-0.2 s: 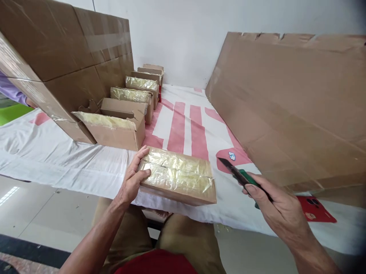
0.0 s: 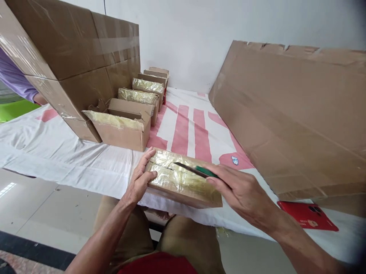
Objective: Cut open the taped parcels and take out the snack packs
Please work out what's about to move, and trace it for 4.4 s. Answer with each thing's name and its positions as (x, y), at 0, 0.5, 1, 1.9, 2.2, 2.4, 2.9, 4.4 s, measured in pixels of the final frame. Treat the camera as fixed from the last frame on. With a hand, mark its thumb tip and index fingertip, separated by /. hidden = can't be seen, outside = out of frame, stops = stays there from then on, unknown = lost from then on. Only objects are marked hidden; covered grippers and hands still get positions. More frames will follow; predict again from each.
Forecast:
small cardboard parcel with yellow tape: (182, 180) (174, 179) (174, 178) (184, 182) (182, 182) (183, 183) (181, 182) (184, 190)
green utility knife: (205, 172) (176, 167) (178, 171) (251, 182) (282, 187) (231, 193) (259, 214) (259, 214)
left hand: (154, 172)/(156, 152) (154, 173)/(155, 151) (153, 173)/(154, 152) (155, 173)/(156, 153) (154, 172)/(154, 153) (155, 173)/(149, 159) (156, 182)/(145, 165) (150, 196)/(159, 182)
right hand: (211, 176)/(199, 167) (178, 169)/(178, 168) (193, 174)/(189, 175) unknown

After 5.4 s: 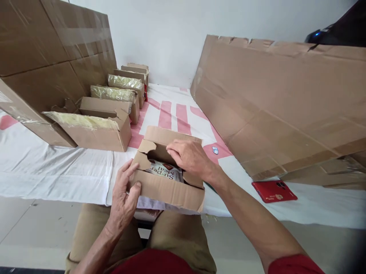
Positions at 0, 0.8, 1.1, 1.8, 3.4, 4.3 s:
small cardboard parcel with yellow tape: (169, 171) (166, 169) (168, 171) (169, 172) (164, 142) (164, 142)
white Su-per Meal snack pack: (165, 172) (165, 172) (165, 172) (162, 169) (117, 164) (263, 141)
left hand: (136, 178)/(138, 162) (137, 178)/(135, 159) (137, 180)/(134, 161) (138, 181)/(134, 160) (136, 191)/(136, 171) (155, 149)/(152, 128)
right hand: (171, 148)/(169, 154) (167, 170)/(165, 171) (198, 176)/(200, 179) (187, 171)/(178, 177) (145, 235)/(142, 202) (264, 176)/(254, 153)

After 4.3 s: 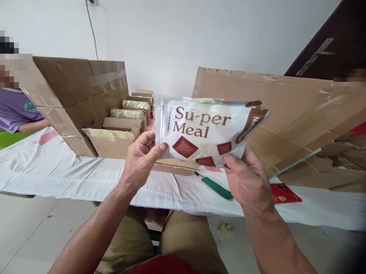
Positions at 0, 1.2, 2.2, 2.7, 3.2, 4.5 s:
white Su-per Meal snack pack: (209, 131) (110, 152) stops
small rubber band: hidden hidden (142, 167) (143, 195) (224, 179) (221, 161)
left hand: (166, 141)/(163, 133) (98, 158)/(98, 157) (116, 177)/(119, 176) (115, 179)/(118, 179) (126, 181)/(127, 178) (137, 185)/(137, 182)
right hand: (223, 152)/(220, 143) (126, 161)/(124, 161) (145, 169)/(143, 172) (147, 193)/(145, 196) (225, 178)/(221, 181) (223, 162)/(217, 160)

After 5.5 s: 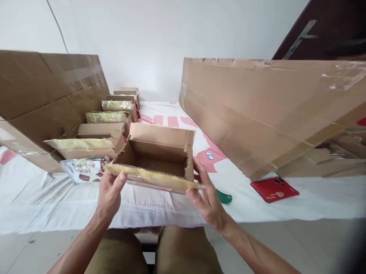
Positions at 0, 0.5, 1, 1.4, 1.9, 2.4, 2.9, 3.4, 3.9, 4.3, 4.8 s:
small cardboard parcel with yellow tape: (154, 161) outside (52, 198) (49, 196) (47, 201) (56, 184) (61, 185) stops
right hand: (187, 187)/(190, 155) outside/(56, 227) (92, 227)/(96, 191) (94, 158)/(102, 151) (80, 201)/(99, 163) (84, 187)/(101, 158) (117, 182)/(118, 171) (108, 201)/(111, 173) (110, 198)/(111, 174) stops

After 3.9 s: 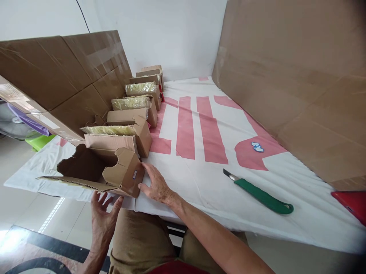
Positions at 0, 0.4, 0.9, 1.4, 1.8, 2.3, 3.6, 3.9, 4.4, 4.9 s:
small cardboard parcel with yellow tape: (102, 169) (102, 168) (100, 169) (100, 169) (103, 167) (105, 167) (110, 159) (107, 159) stops
left hand: (122, 195)/(101, 186) (124, 193)/(103, 184) (123, 192)/(106, 188) (123, 191)/(105, 185) (125, 190)/(103, 183) (126, 188)/(100, 181) (132, 179)/(111, 171) (131, 180)/(108, 175) (146, 190)/(126, 180) (124, 188)/(103, 182)
right hand: (139, 186)/(139, 163) (140, 187)/(140, 163) (141, 186)/(140, 164) (141, 186)/(140, 165) (141, 186)/(141, 164) (142, 186)/(141, 162) (143, 186)/(143, 163) (141, 188)/(141, 164) (150, 176)/(145, 165) (145, 184)/(140, 170)

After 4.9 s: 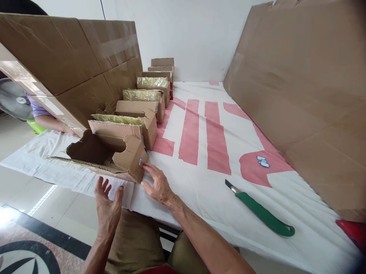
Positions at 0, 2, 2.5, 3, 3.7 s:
right hand: (143, 184)/(139, 169) (145, 177)/(142, 162) (146, 177)/(142, 163) (149, 169)/(145, 161) (147, 161)/(146, 163)

